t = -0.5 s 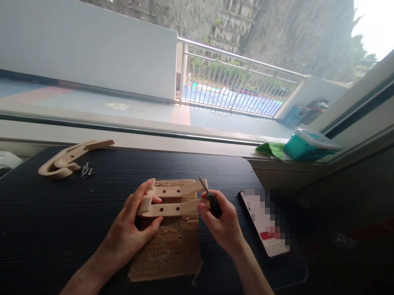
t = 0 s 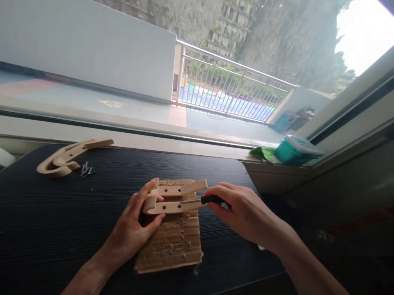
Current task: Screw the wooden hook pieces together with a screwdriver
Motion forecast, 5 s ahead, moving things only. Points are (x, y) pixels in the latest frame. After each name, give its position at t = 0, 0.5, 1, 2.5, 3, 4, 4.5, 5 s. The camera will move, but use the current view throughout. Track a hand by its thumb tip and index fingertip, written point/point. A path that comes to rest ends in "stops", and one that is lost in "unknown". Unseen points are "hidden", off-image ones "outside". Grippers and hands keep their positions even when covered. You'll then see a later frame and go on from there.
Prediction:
black-handled screwdriver: (203, 200) (191, 198) (182, 200) (183, 202) (182, 201) (181, 206) (182, 204) (179, 213)
right hand: (211, 204)/(206, 200) (194, 198)/(191, 199) (182, 196)/(184, 197) (179, 194)/(187, 191) (187, 198)/(187, 197) (182, 200)/(187, 200) (188, 200)/(188, 202) (183, 203)/(183, 208)

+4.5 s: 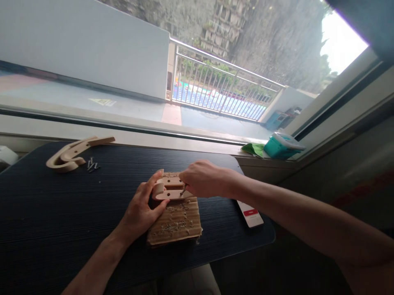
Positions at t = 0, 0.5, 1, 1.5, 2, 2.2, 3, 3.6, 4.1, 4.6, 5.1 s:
right hand: (189, 185)/(189, 187) (185, 187)/(185, 192) (184, 194)/(185, 188) (185, 191)/(184, 188) (183, 189)/(183, 194) (184, 190)/(184, 193) (188, 190)/(186, 192) (187, 188)/(186, 194) (183, 183)/(187, 181) (189, 187)/(191, 191) (192, 183)/(189, 186)

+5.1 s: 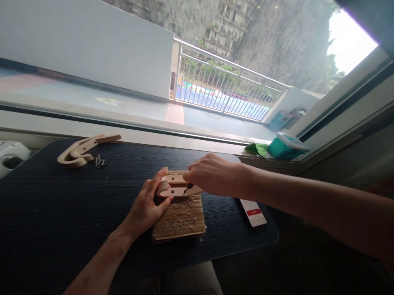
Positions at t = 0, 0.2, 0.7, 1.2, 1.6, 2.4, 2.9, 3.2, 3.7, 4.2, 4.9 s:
right hand: (196, 181)/(193, 184) (195, 181)/(198, 188) (192, 179)/(196, 179) (191, 181)/(195, 188) (196, 184)/(195, 182) (193, 183)/(193, 186) (186, 179)/(187, 180) (192, 185)/(190, 187) (186, 184)/(190, 186) (191, 186)/(189, 190) (193, 190)/(188, 190)

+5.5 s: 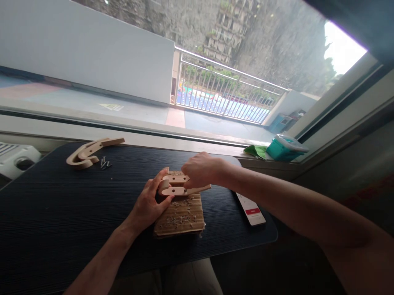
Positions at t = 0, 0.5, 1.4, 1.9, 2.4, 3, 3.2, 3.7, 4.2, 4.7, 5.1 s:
right hand: (186, 186)/(189, 179) (190, 184)/(190, 183) (192, 184)/(190, 183) (191, 186)/(189, 187) (190, 184)/(190, 185) (189, 182)/(189, 181) (193, 183)/(192, 183) (189, 186)/(188, 184) (190, 185)/(185, 187) (183, 179)/(187, 174) (193, 182)/(191, 185)

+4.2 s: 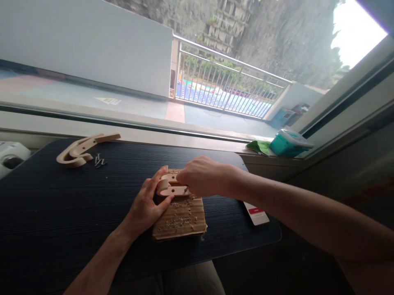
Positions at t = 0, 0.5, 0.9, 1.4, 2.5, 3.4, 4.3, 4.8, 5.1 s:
right hand: (192, 186)/(186, 188) (184, 180)/(187, 174) (194, 182)/(192, 186) (193, 183)/(193, 189) (189, 185)/(193, 190) (188, 184)/(189, 188) (195, 186)/(196, 190) (199, 184)/(201, 191) (193, 183)/(196, 190)

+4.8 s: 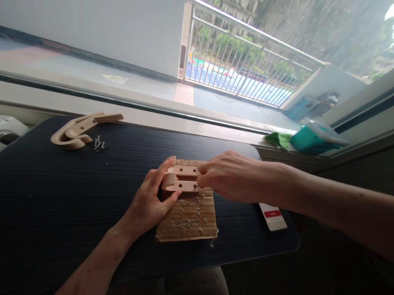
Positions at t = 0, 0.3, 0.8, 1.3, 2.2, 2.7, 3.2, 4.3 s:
black-handled screwdriver: (198, 185) (200, 184) (204, 182) (204, 182) (198, 186) (200, 186) (211, 183) (205, 186)
right hand: (213, 184)/(215, 193) (205, 182)/(208, 190) (208, 185)/(205, 181) (210, 182)/(210, 187) (202, 186)/(203, 183) (206, 187)/(204, 189) (210, 191)/(207, 180) (216, 181)/(211, 185)

